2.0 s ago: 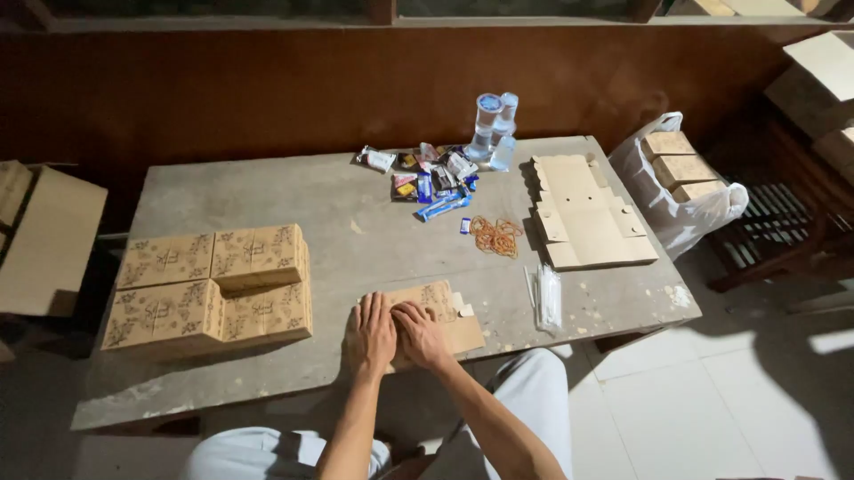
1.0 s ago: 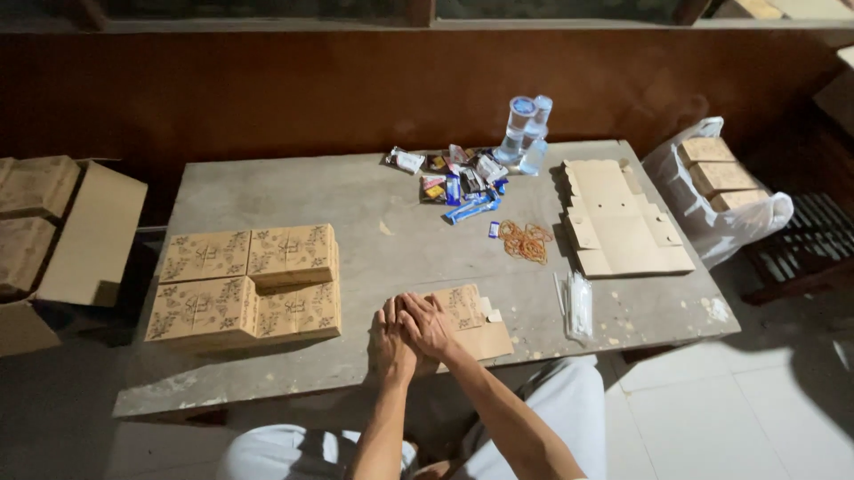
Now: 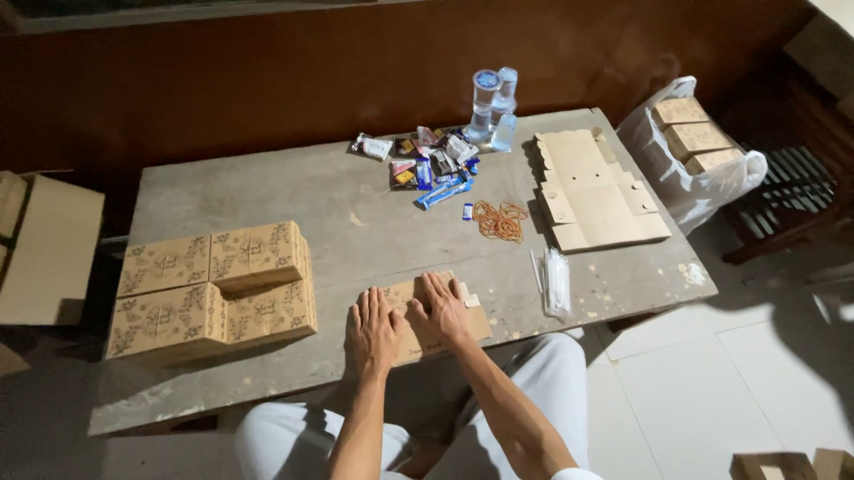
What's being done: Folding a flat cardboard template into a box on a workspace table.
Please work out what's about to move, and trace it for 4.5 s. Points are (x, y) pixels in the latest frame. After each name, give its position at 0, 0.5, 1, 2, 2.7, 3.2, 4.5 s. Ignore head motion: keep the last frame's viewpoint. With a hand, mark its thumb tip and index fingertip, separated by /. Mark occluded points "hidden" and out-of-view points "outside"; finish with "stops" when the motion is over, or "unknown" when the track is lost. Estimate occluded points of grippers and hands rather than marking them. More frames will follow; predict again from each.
brown cardboard box template: (419, 320) (423, 324) (420, 325) (417, 322) (415, 322) (417, 321) (408, 301)
left hand: (395, 312)/(380, 290) (418, 296)/(405, 278) (432, 288)/(422, 270) (395, 316)/(378, 292) (393, 344)/(370, 325) (391, 342)/(369, 331) (445, 354)/(438, 328)
right hand: (411, 302)/(421, 274) (422, 299)/(432, 273) (428, 300)/(430, 274) (421, 293)/(431, 270) (421, 299)/(423, 279) (404, 328)/(402, 306) (456, 328)/(478, 300)

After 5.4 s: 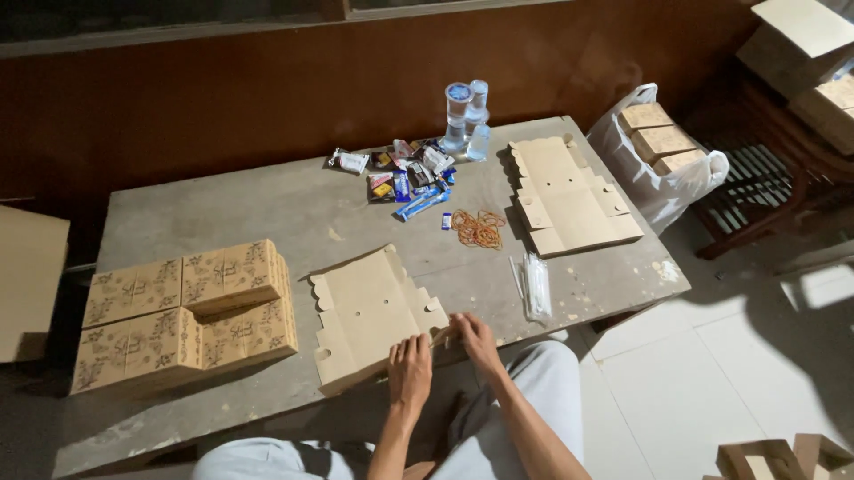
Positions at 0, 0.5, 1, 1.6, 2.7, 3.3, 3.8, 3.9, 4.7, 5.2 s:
brown cardboard box template: (376, 317) (379, 337) (381, 325) (381, 320) (376, 313) stops
left hand: (429, 345)/(427, 342) (432, 385)/(434, 353) (425, 378)/(434, 340) (419, 372)/(433, 341) (424, 365)/(408, 331) (414, 371)/(424, 336) (417, 368)/(423, 341) (418, 366)/(423, 342) (414, 367)/(420, 333) (422, 368)/(420, 334)
right hand: (459, 315)/(449, 319) (453, 335)/(457, 327) (444, 351)/(450, 318) (449, 341)/(449, 324) (433, 350)/(432, 334) (437, 350)/(428, 334) (430, 349)/(425, 324) (431, 349)/(425, 324) (430, 348)/(423, 334) (430, 358)/(432, 356)

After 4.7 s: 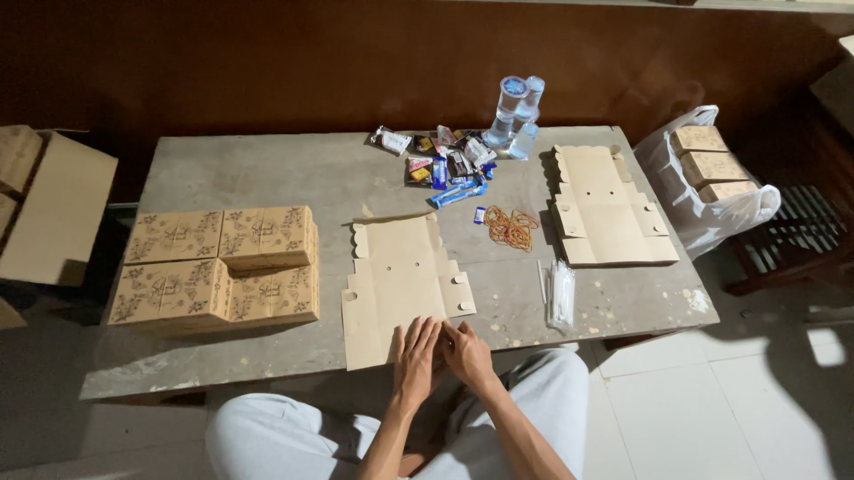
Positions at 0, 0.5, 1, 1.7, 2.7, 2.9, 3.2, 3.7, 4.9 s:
left hand: (427, 353)/(439, 321) (434, 355)/(439, 322) (429, 353)/(439, 321) (446, 352)/(438, 319) (390, 367)/(357, 350) (392, 371)/(351, 354) (391, 369)/(349, 364) (383, 372)/(365, 361) (407, 379)/(395, 344)
right hand: (446, 338)/(440, 323) (444, 347)/(446, 346) (448, 353)/(451, 362) (416, 347)/(419, 316) (395, 370)/(388, 341) (399, 366)/(389, 341) (397, 366)/(390, 343) (403, 372)/(393, 345) (412, 377)/(395, 337)

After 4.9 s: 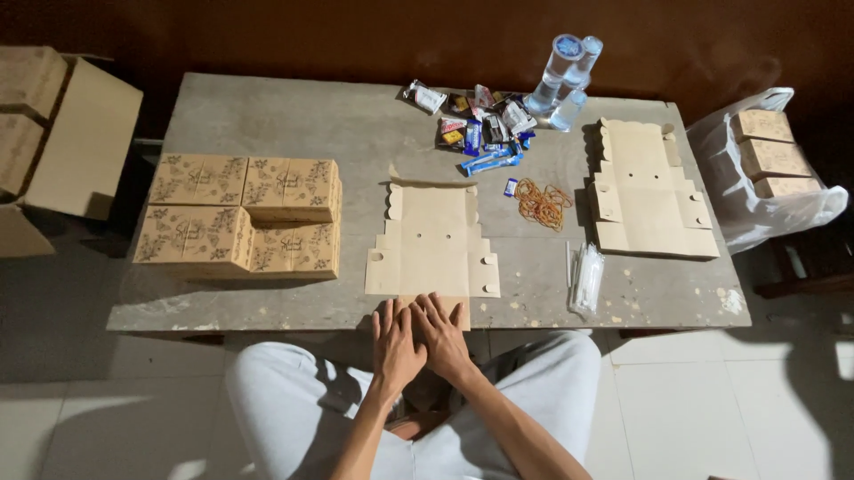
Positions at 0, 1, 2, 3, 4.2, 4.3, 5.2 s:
left hand: (419, 346)/(410, 311) (405, 358)/(407, 329) (409, 347)/(405, 312) (402, 309)/(378, 283) (413, 313)/(410, 293) (415, 318)/(410, 298) (421, 301)/(410, 280)
right hand: (424, 345)/(411, 304) (414, 330)/(411, 304) (420, 331)/(411, 301) (414, 317)/(409, 287) stops

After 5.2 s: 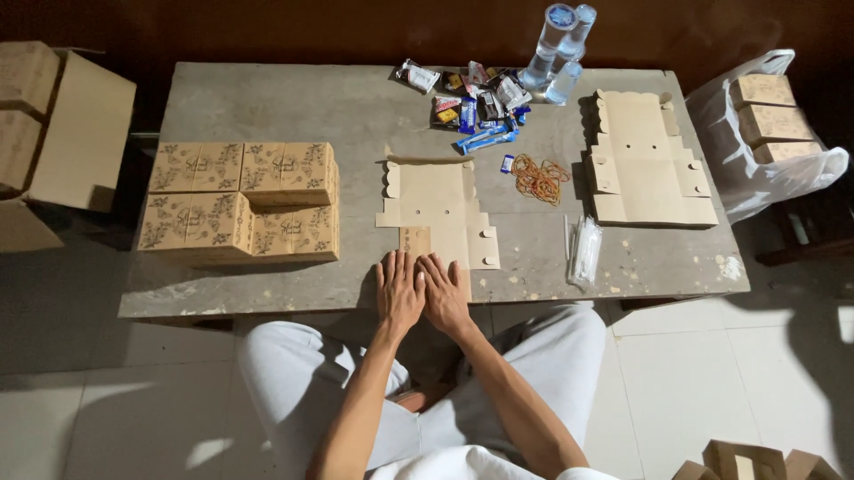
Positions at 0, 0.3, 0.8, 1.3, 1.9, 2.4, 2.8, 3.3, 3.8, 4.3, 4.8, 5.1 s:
left hand: (423, 275)/(411, 256) (423, 261)/(412, 242) (420, 249)/(410, 230) (420, 256)/(411, 237) (419, 275)/(411, 256) (420, 285)/(410, 267) (421, 292)/(410, 274) (422, 303)/(412, 285) (422, 326)/(414, 299) (450, 294)/(440, 264) (461, 277)/(462, 250) (455, 297)/(467, 262)
right hand: (420, 290)/(416, 263) (419, 291)/(417, 262) (415, 288)/(416, 263) (418, 290)/(416, 262) (419, 287)/(417, 263) (419, 287)/(417, 262) (419, 289)/(418, 261) (418, 287)/(417, 261) (417, 288)/(418, 261) (488, 260)/(482, 244) (486, 258)/(502, 243) (486, 257)/(499, 243)

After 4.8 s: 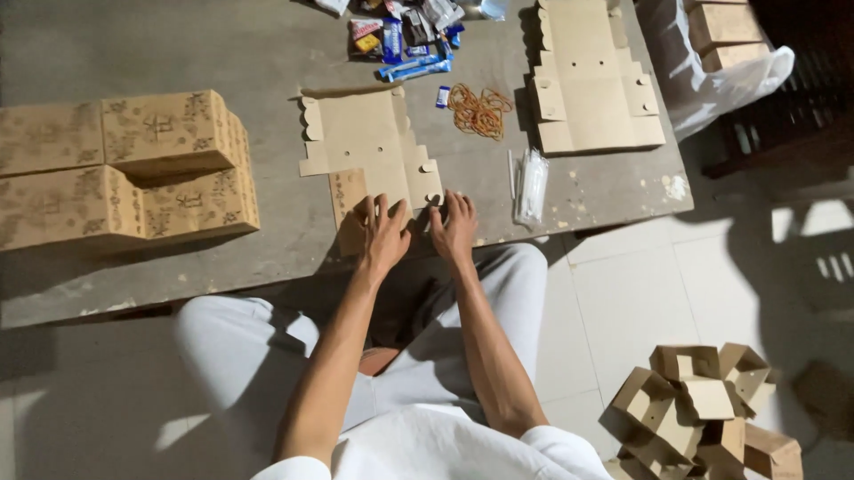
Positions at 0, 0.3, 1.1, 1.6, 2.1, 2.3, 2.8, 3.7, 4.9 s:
left hand: (406, 233)/(403, 203) (402, 254)/(410, 216) (409, 243)/(408, 218) (395, 252)/(397, 228) (393, 244)/(385, 206) (390, 247)/(383, 204) (391, 250)/(399, 207) (388, 254)/(401, 217) (413, 240)/(406, 212)
right hand: (431, 209)/(446, 191) (429, 208)/(443, 191) (446, 209)/(442, 200) (421, 222)/(414, 211) (417, 225)/(411, 213) (417, 223)/(410, 212) (412, 223)/(409, 214) (408, 226)/(407, 207) (412, 205)/(406, 181)

